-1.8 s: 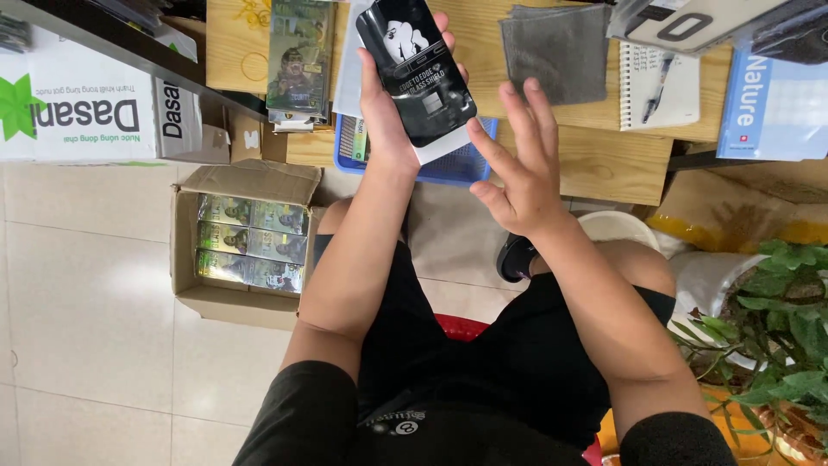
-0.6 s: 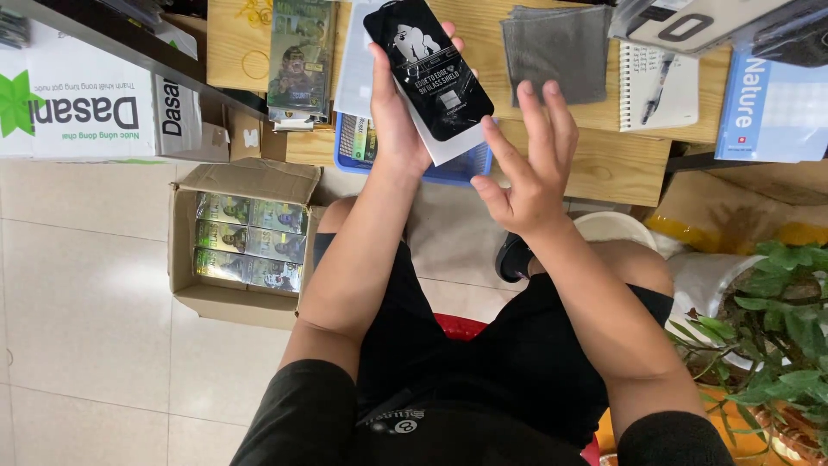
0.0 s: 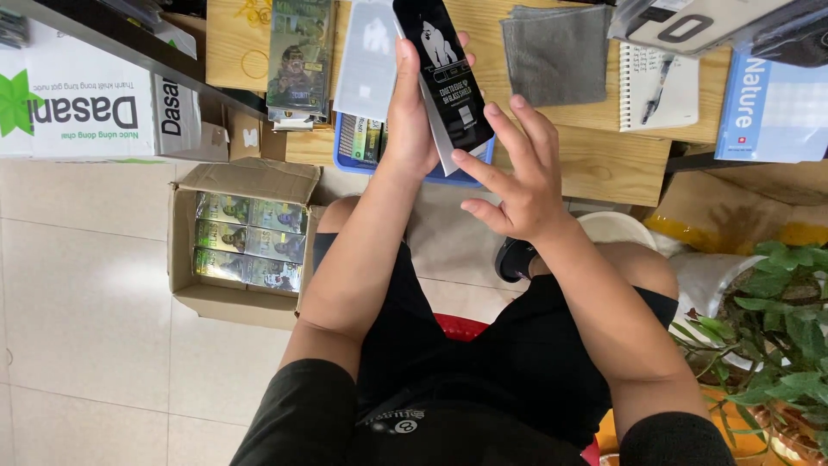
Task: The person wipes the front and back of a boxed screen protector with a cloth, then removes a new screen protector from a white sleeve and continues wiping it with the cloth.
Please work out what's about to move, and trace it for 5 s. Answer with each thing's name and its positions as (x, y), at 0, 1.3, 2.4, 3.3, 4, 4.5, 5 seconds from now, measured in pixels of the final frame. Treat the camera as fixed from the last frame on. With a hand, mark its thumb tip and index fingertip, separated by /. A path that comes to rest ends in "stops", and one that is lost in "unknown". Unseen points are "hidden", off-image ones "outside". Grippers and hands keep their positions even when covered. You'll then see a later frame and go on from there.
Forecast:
black screen protector with gorilla print: (444, 71) (530, 143) (576, 137) (565, 135) stops
white paper sleeve: (435, 116) (517, 137) (473, 119) (481, 126) (484, 126) stops
left hand: (404, 44)/(442, 32) (529, 152)/(515, 70) (470, 89)/(469, 40) (454, 76)/(500, 50) (456, 76)/(507, 58) (462, 80)/(530, 84) (466, 85)/(532, 85)
right hand: (470, 210)/(453, 152) (564, 132)/(550, 66) (655, 89)/(591, 43) (641, 84)/(575, 46) (641, 88)/(576, 47) (644, 93)/(574, 53) (644, 95)/(574, 55)

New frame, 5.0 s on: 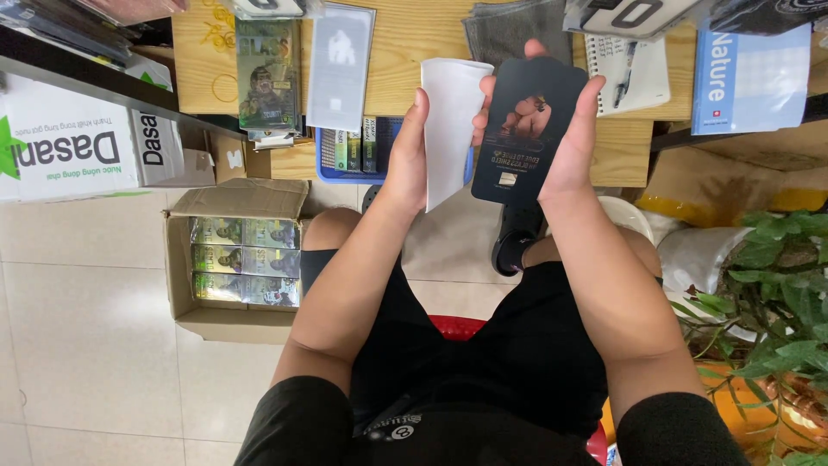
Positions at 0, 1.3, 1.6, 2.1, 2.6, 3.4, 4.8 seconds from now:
left hand: (420, 90)/(488, 83) (424, 91)/(487, 94) (424, 92)/(485, 95) (422, 101)/(485, 101) (420, 106)/(472, 116) (420, 91)/(468, 105) (420, 89)/(467, 98)
right hand: (601, 82)/(530, 49) (598, 78)/(525, 51) (599, 79)/(525, 54) (599, 82)/(523, 58) (586, 84)/(513, 62) (583, 69)/(508, 52) (580, 70)/(508, 49)

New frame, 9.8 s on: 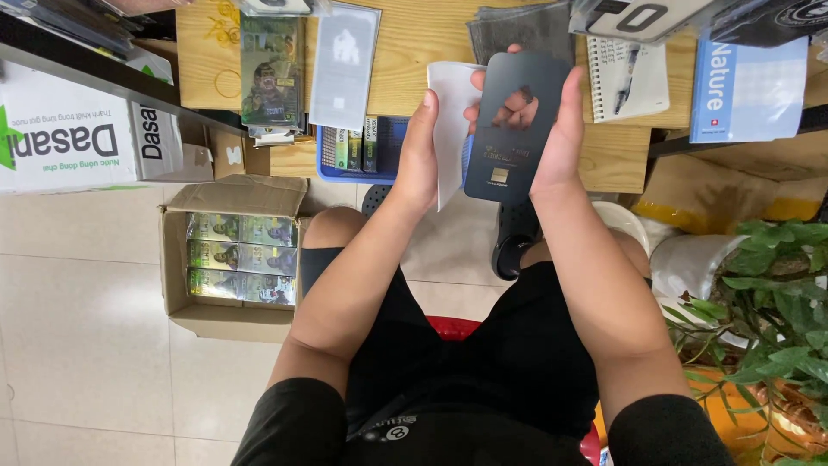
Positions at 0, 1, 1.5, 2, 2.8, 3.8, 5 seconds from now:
black screen protector with gorilla print: (515, 127) (498, 92) (424, 116) (413, 107) (409, 110) (400, 106) (439, 124)
white paper sleeve: (450, 132) (483, 97) (382, 57) (361, 41) (370, 35) (405, 21) (413, 43)
gray cleaning cloth: (520, 35) (520, 35) (523, 58) (515, 55) (507, 49) (486, 88) (556, 92)
left hand: (429, 94)/(469, 108) (485, 116)/(487, 79) (384, 84)/(443, 52) (367, 82)/(431, 44) (364, 82)/(425, 47) (360, 70)/(414, 42) (398, 70)/(471, 70)
right hand: (582, 72)/(512, 55) (505, 95)/(508, 63) (546, 73)/(571, 54) (535, 60)/(542, 41) (518, 47)/(516, 41) (499, 95)/(501, 60) (582, 58)/(584, 48)

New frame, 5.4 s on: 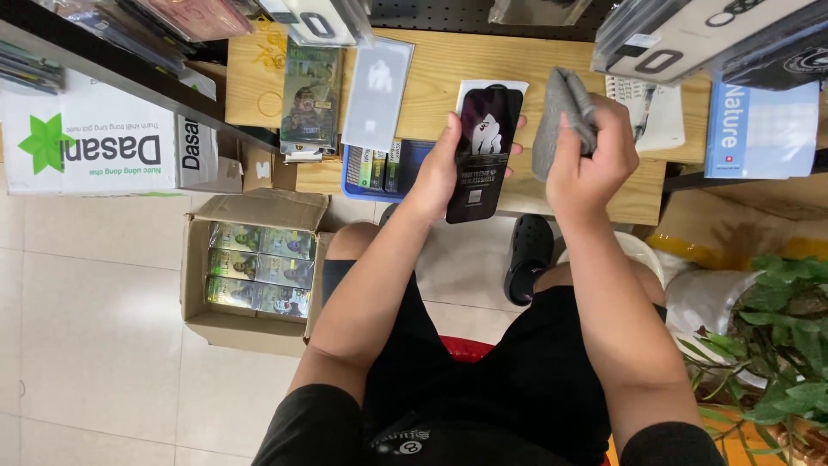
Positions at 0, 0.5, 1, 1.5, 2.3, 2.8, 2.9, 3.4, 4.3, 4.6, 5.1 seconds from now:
black screen protector with gorilla print: (483, 154) (471, 146) (466, 140) (498, 169) (435, 120) (460, 131) (463, 132) (496, 169) (497, 169) (490, 189) (496, 179)
white paper sleeve: (470, 88) (452, 79) (440, 76) (484, 125) (394, 59) (431, 66) (438, 68) (484, 115) (485, 119) (488, 121) (494, 125)
gray cleaning cloth: (563, 123) (493, 151) (517, 165) (540, 126) (535, 150) (539, 142) (538, 141) (534, 130) (538, 126) (513, 137) (533, 132)
left hand: (458, 100)/(513, 114) (436, 100)/(499, 107) (444, 98)/(487, 105) (476, 143)/(506, 130) (387, 87)/(457, 70) (421, 96)/(482, 86) (427, 98)/(487, 91) (476, 136)/(503, 119) (479, 140)/(503, 122) (497, 141)/(510, 120) (490, 144)/(512, 122)
right hand: (569, 106)/(576, 104) (459, 181)/(451, 153) (538, 145)/(534, 141) (553, 108)/(564, 116) (553, 120)/(547, 112) (550, 121)/(553, 107) (551, 121)/(553, 106) (544, 111)/(558, 108) (548, 109)/(558, 108) (519, 125)/(534, 121) (540, 118)/(554, 112)

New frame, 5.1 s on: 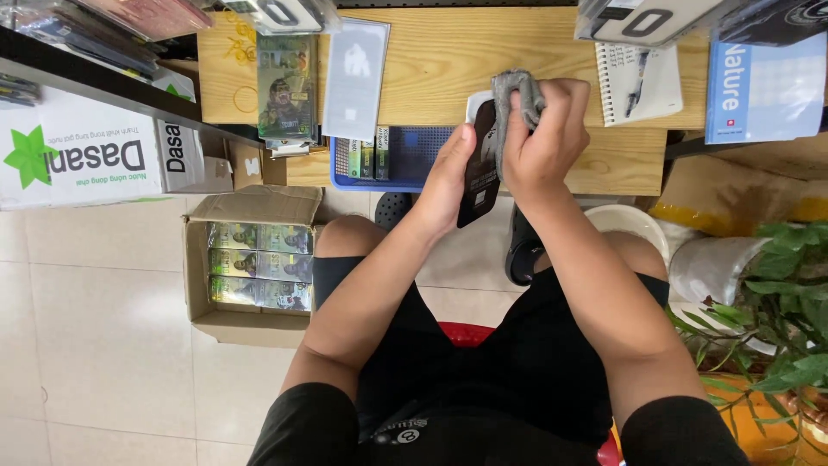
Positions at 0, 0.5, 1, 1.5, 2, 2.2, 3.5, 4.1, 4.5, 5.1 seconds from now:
black screen protector with gorilla print: (481, 162) (457, 137) (443, 126) (468, 173) (426, 118) (401, 110) (454, 139) (466, 179) (455, 127) (410, 115)
white paper sleeve: (475, 105) (426, 79) (405, 58) (453, 78) (378, 59) (347, 48) (425, 62) (429, 63) (431, 64) hidden
gray cleaning cloth: (515, 110) (442, 168) (537, 129) (494, 101) (439, 162) (429, 195) (557, 92) (501, 122) (465, 157) (435, 239)
left hand: (470, 125)/(495, 100) (427, 106)/(482, 98) (408, 89)/(463, 73) (449, 104)/(487, 96) (380, 83)/(443, 70) (353, 74)/(411, 48) (408, 94)/(487, 85) (452, 111)/(485, 125) (414, 98)/(474, 103) (355, 74)/(433, 52)
right hand: (520, 94)/(536, 86) (450, 161)/(458, 153) (549, 115)/(562, 113) (472, 138)/(459, 114) (421, 205)/(405, 183) (430, 224)/(414, 211) (566, 99)/(564, 96) (489, 141)/(471, 109) (442, 183)/(422, 156) (450, 229)/(437, 215)

